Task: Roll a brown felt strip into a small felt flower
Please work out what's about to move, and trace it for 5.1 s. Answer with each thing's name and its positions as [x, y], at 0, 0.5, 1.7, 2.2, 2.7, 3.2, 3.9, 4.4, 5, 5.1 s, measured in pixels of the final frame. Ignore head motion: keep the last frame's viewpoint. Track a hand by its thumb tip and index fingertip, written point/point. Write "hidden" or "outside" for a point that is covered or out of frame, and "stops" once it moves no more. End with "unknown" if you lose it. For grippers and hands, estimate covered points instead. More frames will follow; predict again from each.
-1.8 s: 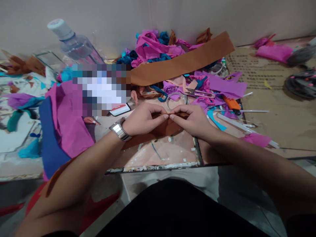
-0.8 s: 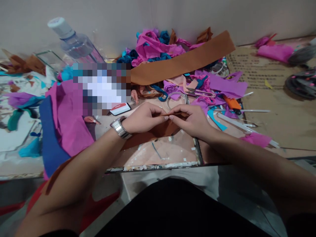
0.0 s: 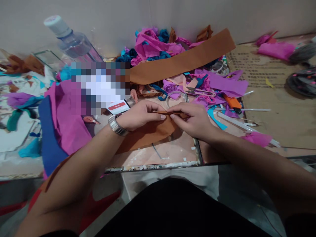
brown felt strip: [137, 139] [137, 139] [138, 138] [138, 139] [138, 138] [138, 138] [138, 139] [138, 139] [110, 136] [110, 136]
left hand: [168, 119]/[168, 119] [168, 114]/[164, 121] [171, 112]/[165, 119] [171, 116]/[168, 119] [171, 114]/[170, 116] [171, 111]/[171, 114] [170, 111]/[169, 115] stops
right hand: [173, 116]/[166, 113] [171, 118]/[166, 115] [173, 115]/[169, 112] [172, 120]/[168, 114] [174, 117]/[170, 114] [175, 113]/[171, 112] [173, 114]/[169, 113] [173, 115]/[170, 114] [174, 113]/[172, 114] [174, 113]/[173, 114]

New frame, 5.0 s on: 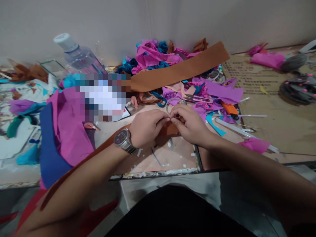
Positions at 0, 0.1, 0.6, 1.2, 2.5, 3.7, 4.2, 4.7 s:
brown felt strip: [110, 143] [110, 142] [108, 145] [107, 145] [124, 138] [125, 146] stops
left hand: [168, 119]/[168, 120] [168, 119]/[168, 121] [169, 120]/[169, 122] [168, 123]/[168, 123] [151, 111]/[149, 114] [166, 127]/[162, 130] [164, 126]/[160, 129] [163, 125]/[160, 129]
right hand: [173, 119]/[172, 120] [173, 119]/[172, 121] [173, 120]/[171, 122] [172, 121]/[172, 124] [174, 119]/[176, 122] [172, 124]/[171, 125] [172, 122]/[169, 122] [171, 126]/[168, 123]

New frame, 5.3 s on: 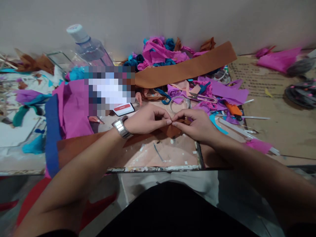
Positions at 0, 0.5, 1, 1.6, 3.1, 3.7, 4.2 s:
brown felt strip: [130, 140] [131, 141] [107, 137] [128, 138] [130, 140] stops
left hand: [173, 122]/[169, 126] [174, 120]/[170, 124] [173, 123]/[170, 123] [167, 123]/[165, 124] [172, 122]/[168, 125] [174, 124]/[168, 129] [167, 123]/[167, 127]

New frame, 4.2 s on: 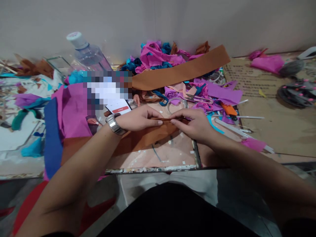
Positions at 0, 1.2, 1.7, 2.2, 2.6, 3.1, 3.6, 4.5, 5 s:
brown felt strip: [127, 142] [122, 136] [115, 129] [120, 116] [109, 123] [118, 124] [112, 128] [108, 128] [102, 130]
left hand: [164, 124]/[165, 127] [147, 125]/[146, 123] [94, 137]/[86, 132] unknown
right hand: [173, 121]/[169, 119] [176, 114]/[173, 113] [181, 107]/[178, 105] [176, 112]/[173, 110] [174, 117]/[170, 116] [173, 119]/[169, 118] [172, 120]/[169, 119] [172, 123]/[167, 121] [173, 119]/[168, 118]

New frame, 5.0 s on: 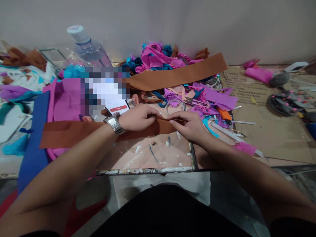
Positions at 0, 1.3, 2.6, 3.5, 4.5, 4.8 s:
brown felt strip: [99, 129] [102, 129] [104, 130] [106, 129] [105, 128] [100, 129]
left hand: [156, 119]/[163, 119] [166, 123]/[162, 127] [168, 120]/[166, 123] [166, 122]/[165, 123] [166, 123]/[164, 125] [162, 122]/[160, 125]
right hand: [172, 121]/[167, 119] [171, 125]/[166, 123] [171, 120]/[168, 121] [170, 121]/[169, 123] [169, 123]/[168, 125] [171, 124]/[170, 125]

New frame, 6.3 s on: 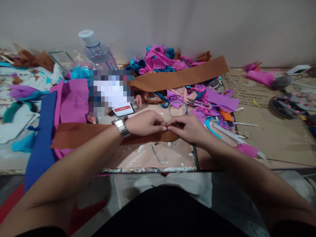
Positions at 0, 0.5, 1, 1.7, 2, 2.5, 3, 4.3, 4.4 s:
left hand: [167, 129]/[160, 133] [162, 130]/[164, 133] [162, 129]/[164, 132] [156, 127]/[161, 126] [161, 128]/[162, 129] [164, 126]/[163, 130] [165, 128]/[164, 129] [166, 128]/[162, 133] [166, 127]/[163, 132]

